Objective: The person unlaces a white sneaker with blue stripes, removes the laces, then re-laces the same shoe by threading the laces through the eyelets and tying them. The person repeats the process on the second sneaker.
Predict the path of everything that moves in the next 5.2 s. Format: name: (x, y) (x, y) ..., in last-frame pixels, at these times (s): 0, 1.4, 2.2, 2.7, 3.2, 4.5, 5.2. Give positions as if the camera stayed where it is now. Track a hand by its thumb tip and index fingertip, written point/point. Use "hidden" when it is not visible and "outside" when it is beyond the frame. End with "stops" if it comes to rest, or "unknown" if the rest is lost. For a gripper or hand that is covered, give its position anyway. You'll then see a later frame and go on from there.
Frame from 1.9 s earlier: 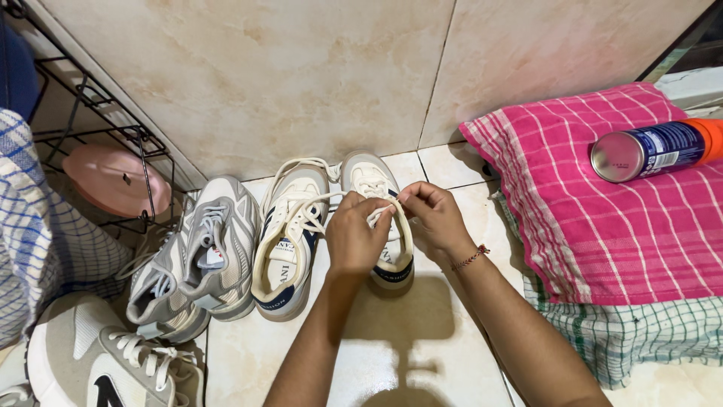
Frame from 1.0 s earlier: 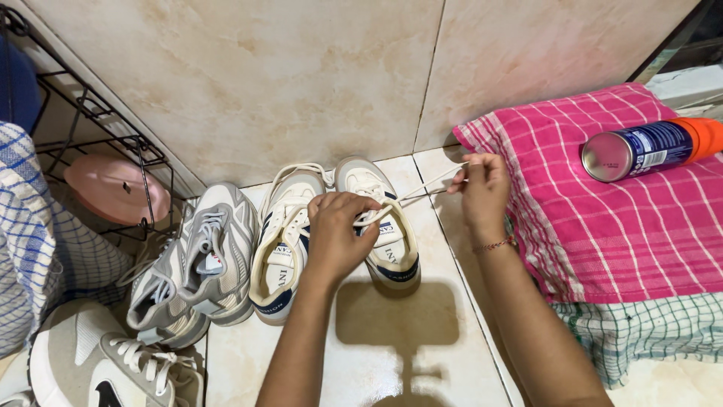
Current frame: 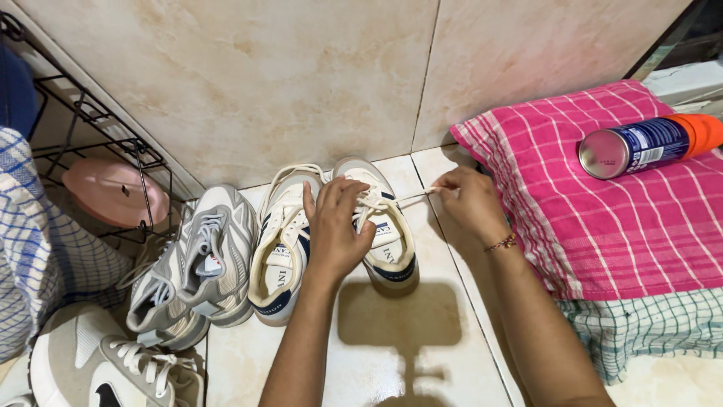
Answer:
white sneaker with blue stripes: (380, 224) (376, 224) (374, 229) (374, 233) (370, 232) (379, 246) (378, 247)
white shoelace: (386, 203) (373, 202) (374, 208) (371, 217) (369, 222) (363, 205) (366, 210)
left hand: (370, 223)/(365, 186) (353, 213)/(346, 218) (372, 229)/(357, 215) (372, 241)/(361, 223) (373, 251)/(363, 256) (366, 192)/(361, 186) (365, 221)/(362, 215)
right hand: (439, 190)/(437, 188) (406, 208)/(403, 201) (398, 225)/(395, 205) (388, 246)/(385, 222) (386, 236)/(395, 235) (370, 206)/(363, 206) (373, 196)/(367, 201)

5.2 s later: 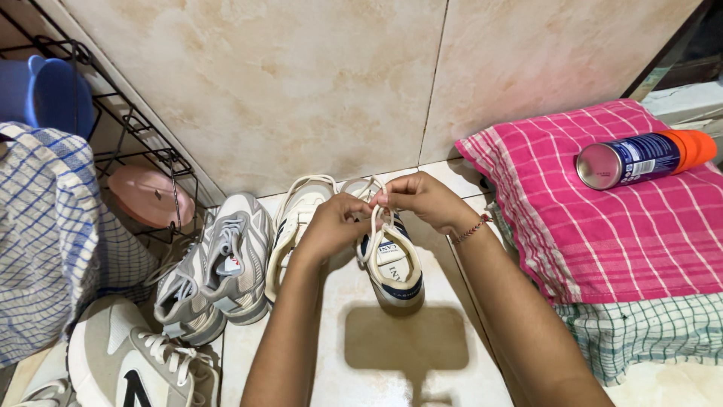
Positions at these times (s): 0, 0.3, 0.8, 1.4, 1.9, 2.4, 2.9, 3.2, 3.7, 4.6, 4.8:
left hand: (374, 225)/(372, 220) (373, 217)/(374, 221) (343, 205)/(353, 201) (322, 211)/(328, 206) (364, 203)/(360, 201) (361, 212)/(366, 206) (377, 221)/(374, 218) (367, 215)/(376, 217) (353, 205)/(357, 205) (326, 209)/(325, 203) (350, 215)/(337, 195)
right hand: (382, 201)/(377, 206) (387, 215)/(385, 209) (391, 226)/(382, 221) (414, 210)/(407, 220) (382, 211)/(373, 217) (379, 214)/(368, 221) (385, 221)/(376, 216) (386, 212)/(383, 201) (383, 223)/(369, 203) (416, 221)/(416, 219) (407, 219)/(399, 199)

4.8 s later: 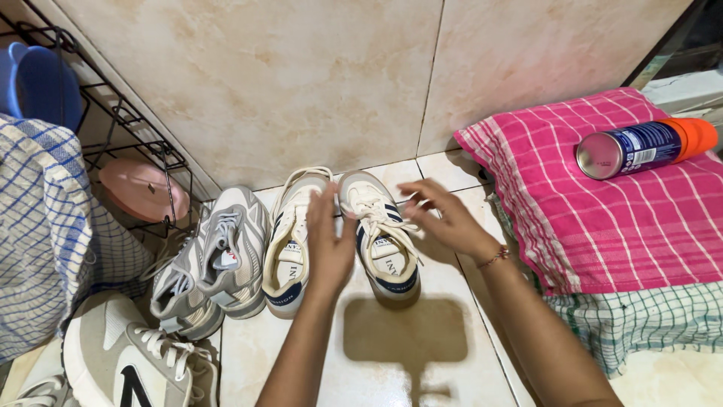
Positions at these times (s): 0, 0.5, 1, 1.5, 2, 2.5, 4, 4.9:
white sneaker with blue stripes: (378, 235) (377, 236) (378, 236) (376, 236) (378, 235) (381, 235) (388, 235) (444, 211)
white shoelace: (376, 219) (375, 224) (379, 230) (375, 222) (374, 221) (377, 218) (380, 217) (463, 191)
left hand: (348, 212)/(334, 191) (363, 233)/(358, 217) (379, 239)/(372, 239) (369, 237)/(353, 218) (375, 243)/(360, 218) (376, 238)/(387, 226) (380, 234)/(374, 203) (443, 213)/(426, 188)
right hand: (406, 215)/(398, 194) (397, 229)/(393, 224) (397, 241)/(400, 239) (388, 244)/(400, 237) (393, 231)/(390, 211) (400, 248)/(397, 243) (393, 244)/(396, 236) (462, 203)/(458, 186)

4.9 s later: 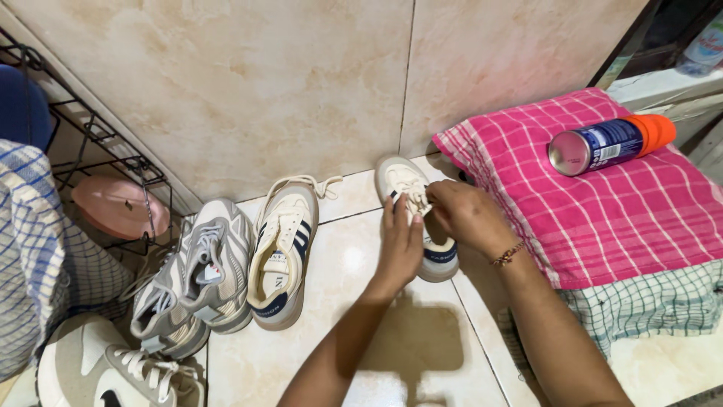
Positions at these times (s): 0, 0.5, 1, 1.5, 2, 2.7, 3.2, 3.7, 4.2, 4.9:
white sneaker with blue stripes: (418, 217) (439, 205) stops
white sneaker with blue stripes: (284, 251) (284, 251) (284, 251) (281, 259) (296, 265) (337, 255) (337, 251) (337, 251) (339, 251) (343, 254)
white shoelace: (291, 198) (291, 198) (291, 198) (304, 201) (295, 186) (318, 220) (316, 204) (320, 217) (380, 242) (335, 240)
left hand: (418, 219)/(401, 196) (444, 212)/(429, 186) (432, 213)/(412, 186) (275, 236)/(263, 218) (312, 260)/(290, 230) (298, 201)/(315, 187) (240, 205)/(256, 202) (322, 212)/(334, 212) (324, 223)/(315, 208) (342, 271)/(335, 245)
right hand: (434, 208)/(429, 193) (462, 194)/(456, 184) (454, 208)/(443, 179) (334, 210)/(327, 201) (334, 188)/(325, 175) (342, 208)/(336, 204) (389, 197)/(380, 193) (358, 203)/(348, 199) (469, 151)/(459, 139) (344, 252)/(344, 241)

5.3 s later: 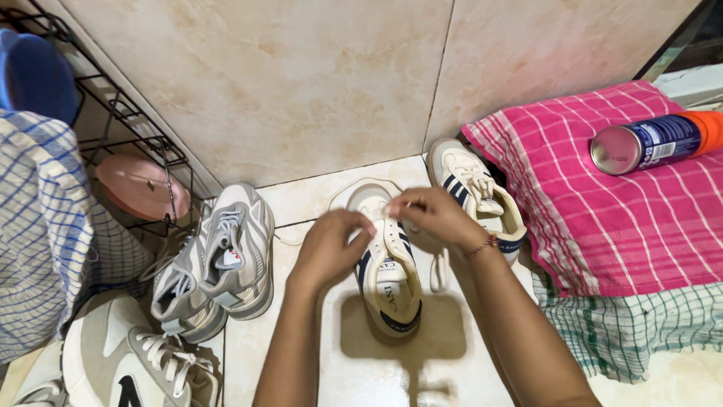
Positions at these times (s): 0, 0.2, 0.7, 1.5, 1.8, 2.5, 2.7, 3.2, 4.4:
left hand: (372, 239)/(370, 234) (375, 227)/(376, 222) stops
right hand: (395, 217)/(390, 216) (397, 201)/(393, 202) (398, 205)/(400, 208) (397, 209)/(395, 209) (391, 215)/(390, 217) (393, 216)/(386, 212) (395, 214)/(379, 212) (391, 214)/(386, 209) (396, 239)/(392, 214)

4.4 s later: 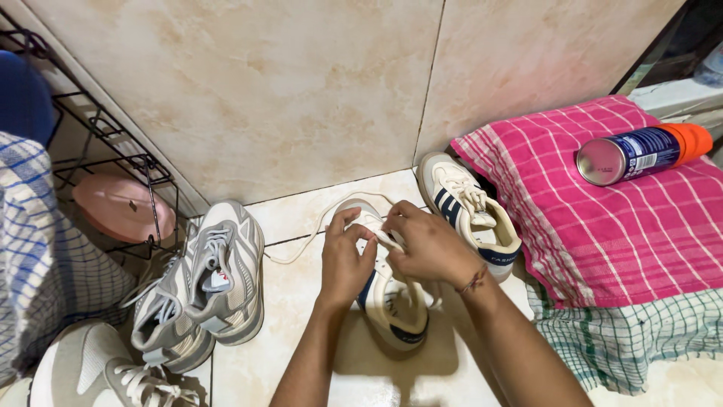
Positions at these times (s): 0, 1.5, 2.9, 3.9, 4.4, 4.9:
white shoelace: (380, 234) (369, 215) (364, 231) (358, 219) (387, 216) (364, 233)
left hand: (372, 240)/(369, 239) (368, 247)/(368, 236) (361, 235)/(356, 230) (346, 213)/(345, 214) (366, 228)/(374, 225) (370, 247)/(357, 242)
right hand: (391, 257)/(385, 231) (380, 230)/(384, 229) (373, 228)/(387, 231) (368, 213)/(358, 219) (403, 179)/(383, 190) (370, 229)/(369, 228)

